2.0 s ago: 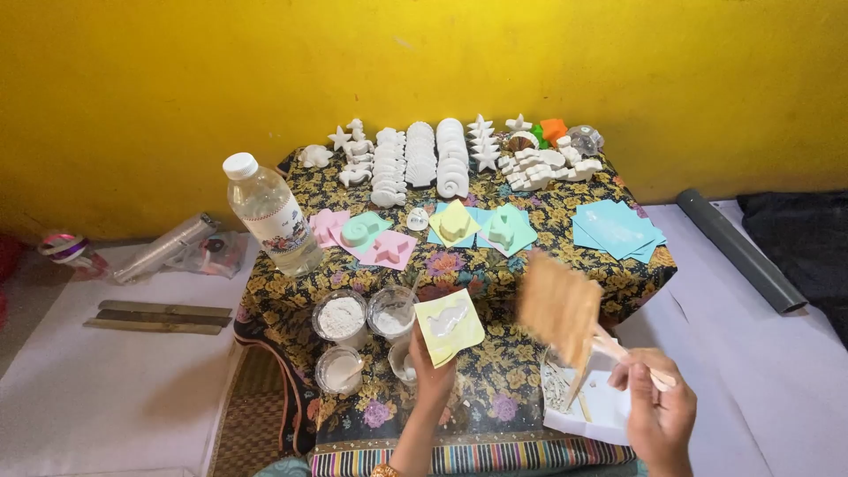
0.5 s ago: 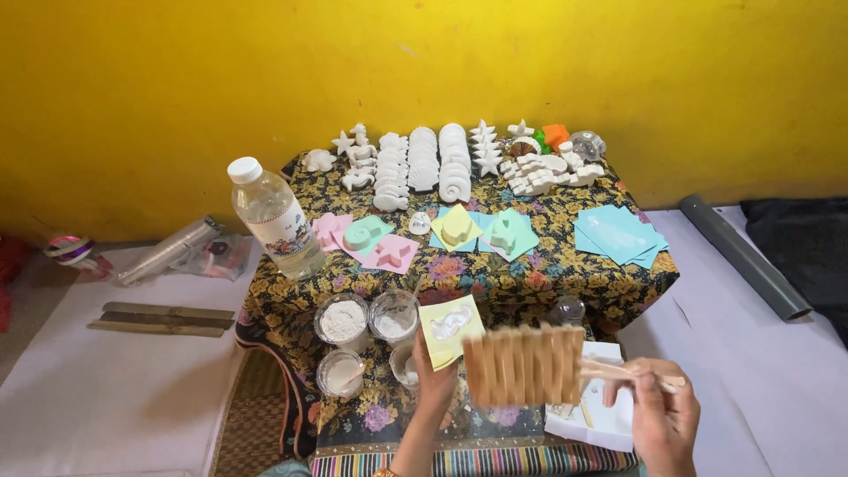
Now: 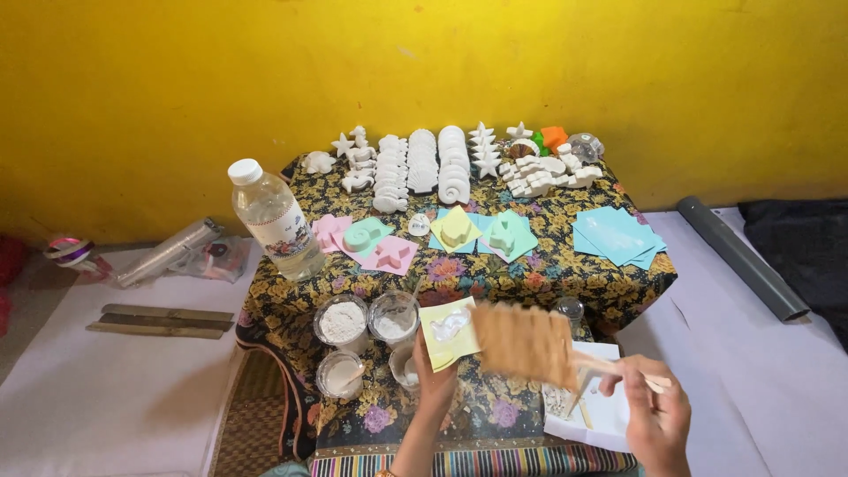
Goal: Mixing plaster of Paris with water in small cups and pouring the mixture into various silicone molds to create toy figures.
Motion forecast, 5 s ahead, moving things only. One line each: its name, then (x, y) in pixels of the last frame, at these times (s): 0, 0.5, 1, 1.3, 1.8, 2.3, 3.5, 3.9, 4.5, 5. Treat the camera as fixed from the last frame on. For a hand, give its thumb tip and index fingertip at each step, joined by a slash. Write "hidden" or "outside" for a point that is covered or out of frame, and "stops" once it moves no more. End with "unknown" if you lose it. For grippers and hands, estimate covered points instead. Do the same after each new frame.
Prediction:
woven popsicle-stick fan: (525, 344) (538, 332) (562, 314) (540, 332) (527, 351) (519, 387) (534, 394) (564, 314) (516, 382) (520, 351)
right hand: (628, 378)/(621, 370) (622, 374)/(613, 371) (618, 367)/(618, 360) (633, 376)/(622, 365) (638, 377)/(624, 370) (639, 384)/(623, 380) (650, 377)/(634, 374) (627, 360)/(615, 354) (632, 379)/(617, 373) (626, 373)/(617, 364)

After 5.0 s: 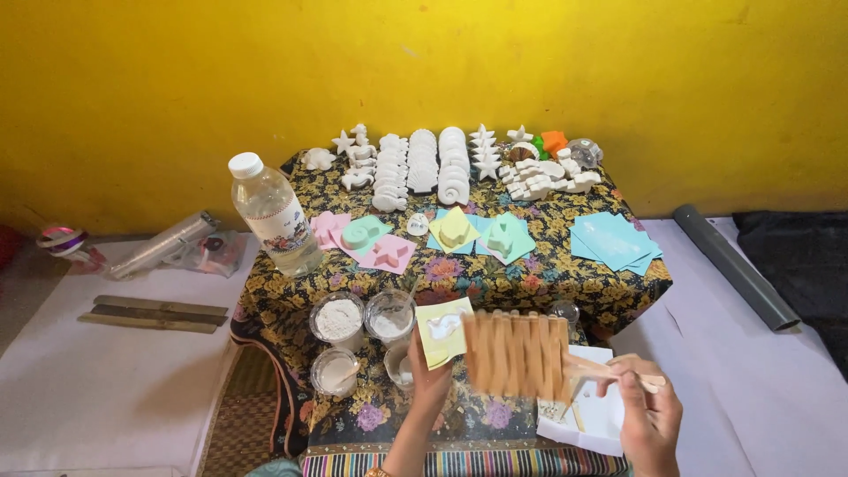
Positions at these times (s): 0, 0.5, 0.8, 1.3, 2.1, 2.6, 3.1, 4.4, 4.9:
woven popsicle-stick fan: (517, 355) (531, 341) (591, 284) (589, 233) (590, 247) stops
yellow silicone seahorse mold: (444, 329) (448, 331) (457, 337) (469, 359) (462, 362) (460, 358) (455, 357) (454, 367) (463, 334)
light blue square card: (612, 241) (612, 241) (612, 241) (612, 241) (644, 220) (658, 202) (720, 191) (464, 335) (392, 362)
left hand: (458, 352)/(420, 319) (458, 354)/(426, 318) (453, 359)/(447, 333) (447, 354)/(472, 350) (455, 366)/(475, 361) (451, 359)/(470, 355) (443, 355)/(465, 351) (461, 369)/(466, 353) (445, 372)/(442, 352)
right hand: (623, 380)/(614, 371) (612, 385)/(602, 379) (679, 322)/(681, 317) (621, 270)/(630, 267) (626, 248)/(645, 259) (640, 232)/(652, 242) (687, 223)/(691, 232) (498, 375)/(492, 353) (440, 405)/(446, 363)

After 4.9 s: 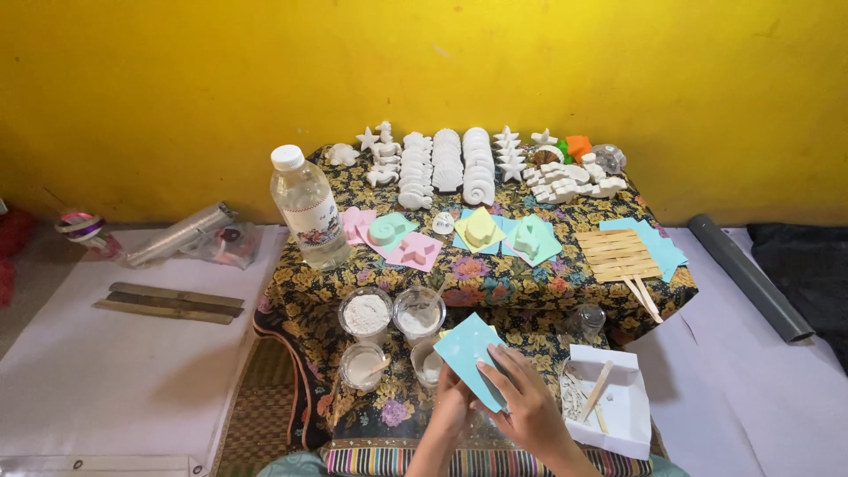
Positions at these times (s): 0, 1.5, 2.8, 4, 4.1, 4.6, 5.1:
yellow silicone seahorse mold: (493, 334) (541, 354) (439, 227) (438, 232) (440, 231) (435, 237) (435, 237)
light blue square card: (470, 355) (560, 360) (437, 245) (437, 252) stops
pink silicone starfish mold: (413, 252) (418, 254) (412, 257) (393, 257) stops
left hand: (472, 371)/(467, 351) (425, 252)/(397, 242) (413, 231)/(407, 237) (416, 231)/(412, 230) (417, 231)/(417, 226) (435, 343)/(430, 335) (445, 408)/(408, 371)
right hand: (472, 403)/(480, 361) (569, 366)/(560, 364) (446, 230)/(464, 222) (461, 242)/(460, 236) (460, 241)/(461, 237) (476, 259)/(475, 241) (427, 310)/(428, 310)

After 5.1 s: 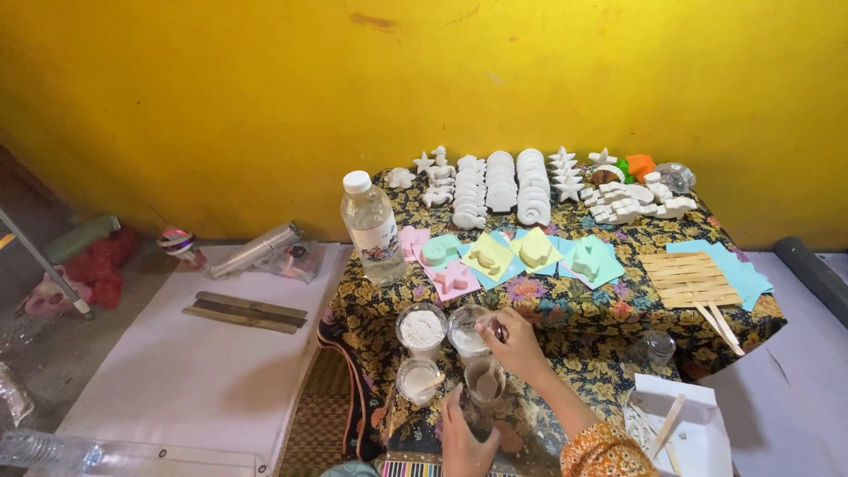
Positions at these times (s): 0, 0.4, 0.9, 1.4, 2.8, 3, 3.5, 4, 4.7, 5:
small plastic mixing cup: (485, 382) (481, 380) (480, 385) (488, 395) (481, 409) (482, 410) (477, 409) (489, 389) stops
plaster-coated stirrer: (490, 375) (490, 375) (490, 375) (494, 396) (492, 399) (488, 402) (480, 404) (475, 364) stops
left hand: (497, 431)/(459, 389) (506, 398)/(454, 361) (498, 401)/(473, 373) (491, 411)/(473, 377) (502, 412)/(474, 382) (503, 412)/(475, 382) (501, 408)/(475, 379) (506, 404)/(482, 370) (505, 397)/(457, 362) (504, 402)/(456, 357)
right hand: (479, 328)/(479, 328) (487, 341)/(471, 330) (486, 344)/(490, 313) (490, 402)/(486, 395) (501, 418)/(496, 404) (502, 415)/(490, 410) (493, 424)/(485, 415) (489, 340)/(476, 332) (503, 322)/(496, 331) (516, 318)/(505, 323)

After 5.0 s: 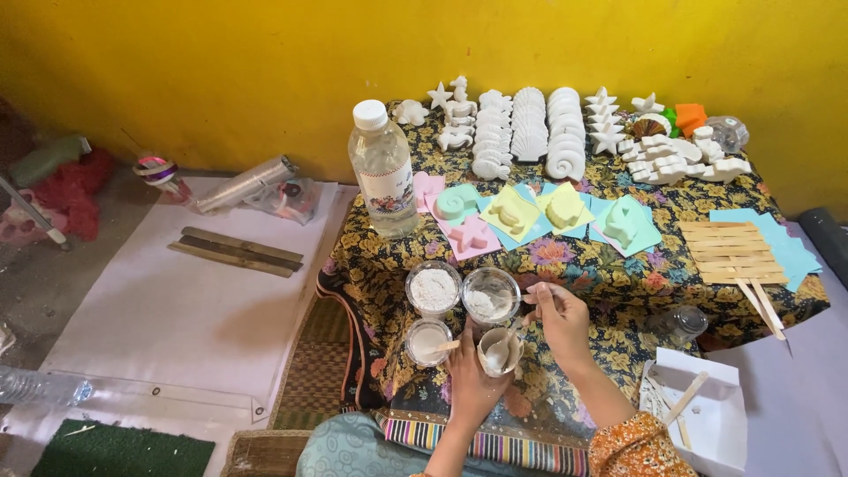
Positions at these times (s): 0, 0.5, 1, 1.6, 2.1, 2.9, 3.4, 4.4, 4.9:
clear plastic spoon: (514, 298) (522, 291) (516, 365) (500, 305) (518, 295) (515, 354) (502, 300) (523, 342) (520, 353)
left hand: (514, 371)/(468, 322) (511, 368)/(475, 333) (509, 368)/(480, 334) (512, 368)/(467, 320) (512, 367)/(468, 319) (511, 365)/(473, 329) (512, 367)/(475, 328) (510, 365)/(471, 326) (513, 369)/(490, 335)
right hand: (540, 288)/(527, 292) (570, 281)/(555, 281) (530, 387)/(518, 380) (502, 305)/(497, 297) (553, 286)/(542, 285) (543, 373)/(529, 364) (508, 301)/(504, 297) (547, 344)/(540, 340) (546, 365)/(532, 357)

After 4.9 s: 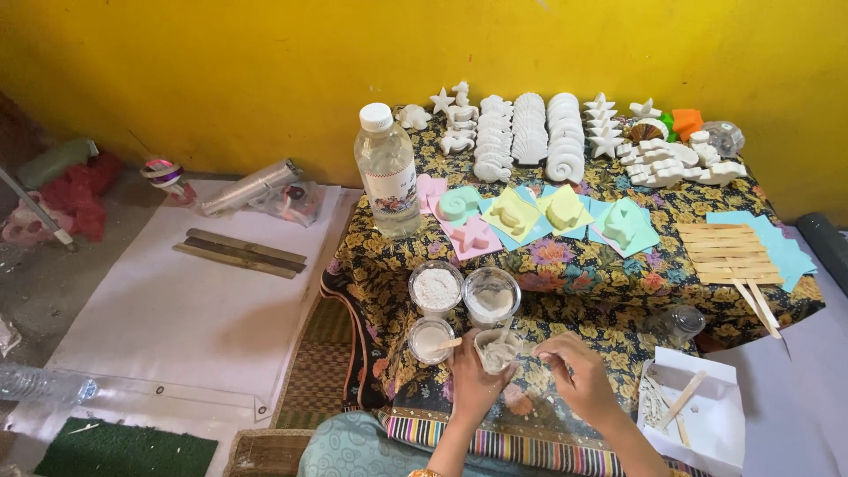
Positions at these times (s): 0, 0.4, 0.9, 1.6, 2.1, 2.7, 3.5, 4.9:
small plastic mixing cup: (497, 351) (498, 350) (495, 350) (496, 354) (506, 358) (516, 357) stops
clear plastic spoon: (522, 351) (527, 284) (503, 284) stops
clear plastic water bottle: (390, 176) (390, 176) (390, 176) (531, 254) (612, 364) (602, 361) (617, 371) (603, 422)
white bottle cap: (376, 117) (376, 117) (376, 117) (566, 167) (634, 326) (620, 330) (663, 349) (476, 384)
left hand: (515, 366)/(492, 333) (514, 371)/(487, 329) (510, 361)/(497, 332) (514, 366)/(496, 338) (519, 387)/(503, 342) (565, 393)/(529, 355) (667, 366)/(657, 318) (480, 380)/(486, 369)
right hand: (548, 362)/(534, 353) (574, 273)/(563, 274) (400, 225)/(449, 150) (508, 283)/(527, 199) (580, 373)/(629, 328) (572, 371)/(621, 333) (590, 371)/(619, 338) (587, 440)/(586, 374)

